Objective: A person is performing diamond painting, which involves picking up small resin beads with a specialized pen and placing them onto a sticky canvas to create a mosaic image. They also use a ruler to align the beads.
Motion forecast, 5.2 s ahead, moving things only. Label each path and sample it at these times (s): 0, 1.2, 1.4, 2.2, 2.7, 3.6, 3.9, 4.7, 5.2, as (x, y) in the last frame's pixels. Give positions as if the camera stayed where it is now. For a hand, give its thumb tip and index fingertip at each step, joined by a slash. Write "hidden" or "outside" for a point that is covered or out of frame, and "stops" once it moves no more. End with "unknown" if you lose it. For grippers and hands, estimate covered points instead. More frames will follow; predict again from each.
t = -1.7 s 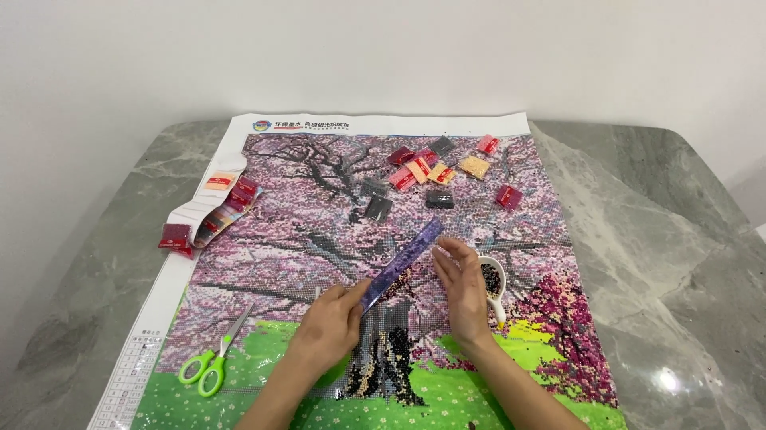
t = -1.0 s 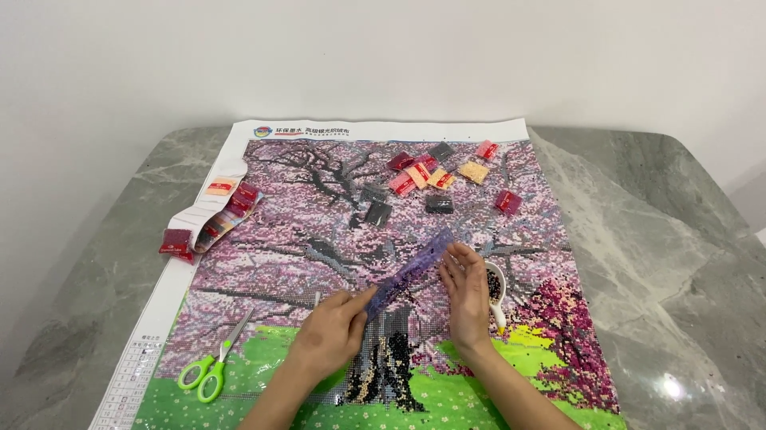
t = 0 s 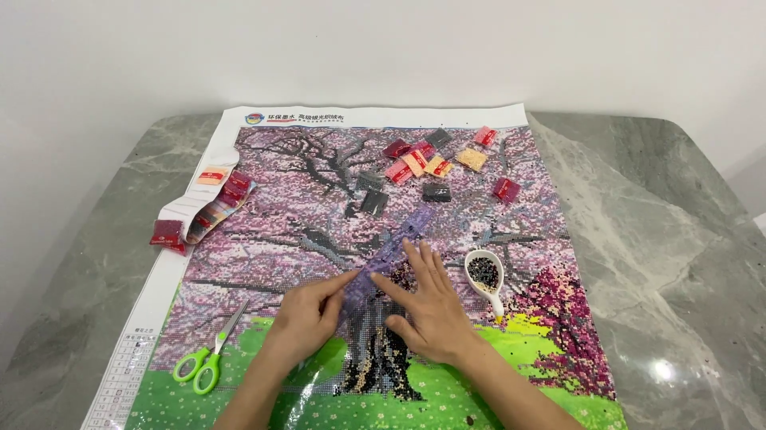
translucent purple ruler: (373, 268) (374, 274) (371, 273) (377, 274) (374, 275) (381, 283) stops
right hand: (385, 318)/(369, 271) (390, 311)/(383, 261) (390, 309)/(382, 258) (396, 306)/(389, 255) (396, 298)/(394, 258) (385, 310)/(385, 265) (396, 305)/(391, 282) (396, 294)/(393, 258) (398, 293)/(394, 258)

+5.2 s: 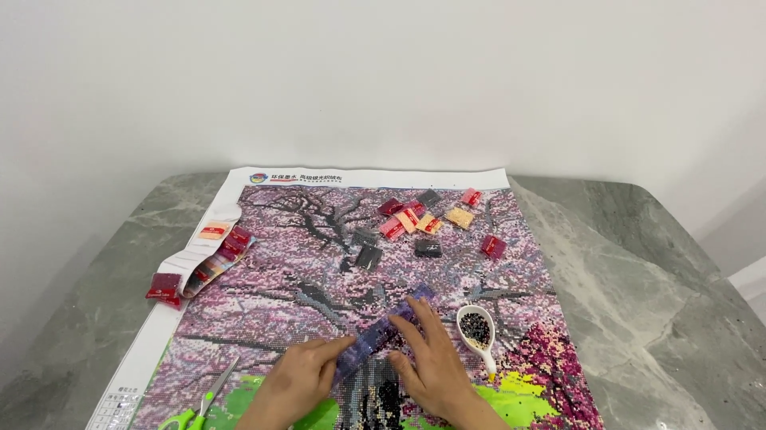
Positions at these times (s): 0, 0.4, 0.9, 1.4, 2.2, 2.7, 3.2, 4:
translucent purple ruler: (370, 339) (369, 340) (343, 323) (336, 333) stops
white diamond painting pen: hidden hidden hidden hidden (238, 305) (268, 313) (361, 364) (396, 399)
left hand: (331, 360)/(356, 333) (332, 361)/(354, 333) (312, 347)/(327, 318) (300, 351)/(300, 328) (264, 332)/(248, 305) (267, 342)/(262, 304) (383, 367)/(382, 366) (389, 394)/(404, 362)
right hand: (392, 351)/(388, 314) (388, 360)/(386, 351) outside outside (414, 380)/(417, 378) (421, 390)/(423, 376) (422, 386)/(416, 369) (427, 385)/(425, 367)

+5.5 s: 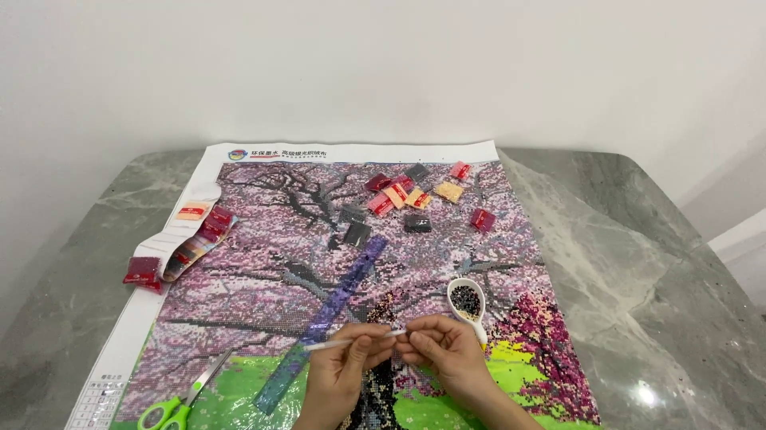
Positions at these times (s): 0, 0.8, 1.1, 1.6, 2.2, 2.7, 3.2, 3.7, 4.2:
white diamond painting pen: (354, 340) (338, 288) (351, 264) (354, 277) (345, 282) stops
left hand: (370, 337)/(388, 333) (351, 284)/(365, 281) (368, 260)/(383, 264) (359, 270)/(376, 275) (353, 276)/(368, 282) (353, 274)/(368, 284) stops
right hand: (412, 338)/(406, 328) (391, 287)/(385, 275) (402, 283)/(394, 277) (401, 280)/(396, 270) (397, 283)/(391, 274) stops

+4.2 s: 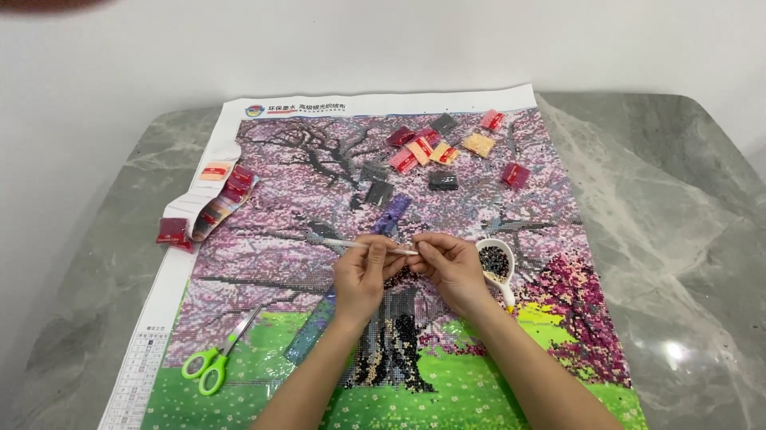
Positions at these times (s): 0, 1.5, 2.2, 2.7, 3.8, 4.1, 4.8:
white diamond painting pen: (370, 247) (374, 251) (442, 340) (444, 339) (442, 327) (440, 327) (439, 334)
left hand: (378, 241)/(394, 251) (375, 245)/(394, 251) (458, 355)/(456, 357) (462, 349)/(458, 353) (462, 343)/(454, 350) (459, 344)/(456, 344) (462, 348)/(461, 349)
right hand: (421, 244)/(414, 238) (421, 249)/(414, 242) (446, 233)/(437, 257) (447, 231)/(436, 258) (441, 232)/(432, 260) (444, 233)/(432, 260) (435, 241)/(425, 259)

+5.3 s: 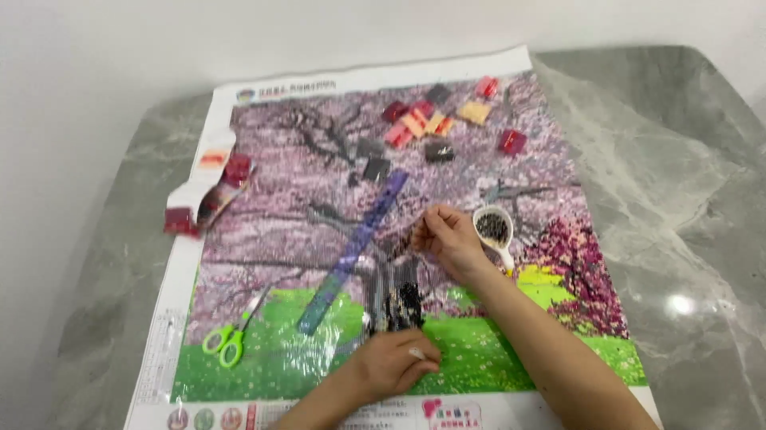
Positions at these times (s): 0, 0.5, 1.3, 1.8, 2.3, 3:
white diamond painting pen: (416, 354) (413, 357) (401, 352) (408, 365) (396, 350) (407, 371)
left hand: (436, 365)/(436, 360) (434, 365)/(435, 363) (397, 338)/(414, 361) (403, 346)/(422, 373) (413, 348)/(427, 372) (415, 356)/(421, 373)

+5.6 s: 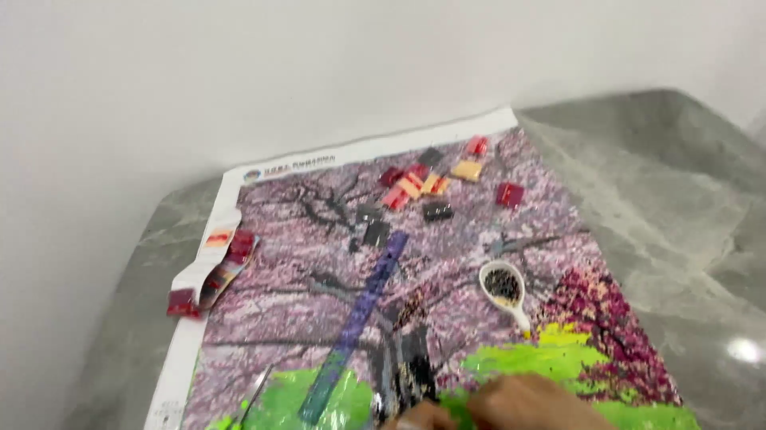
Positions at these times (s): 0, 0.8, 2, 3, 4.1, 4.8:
white diamond painting pen: hidden (417, 411) (419, 426) outside (331, 374) (364, 354)
left hand: outside outside outside/(442, 421) outside/(445, 427) (358, 376)/(355, 369) (402, 358)/(389, 358)
right hand: outside outside/(484, 427) outside/(522, 411) outside/(520, 407) (545, 359)/(533, 351) (552, 347)/(543, 370)

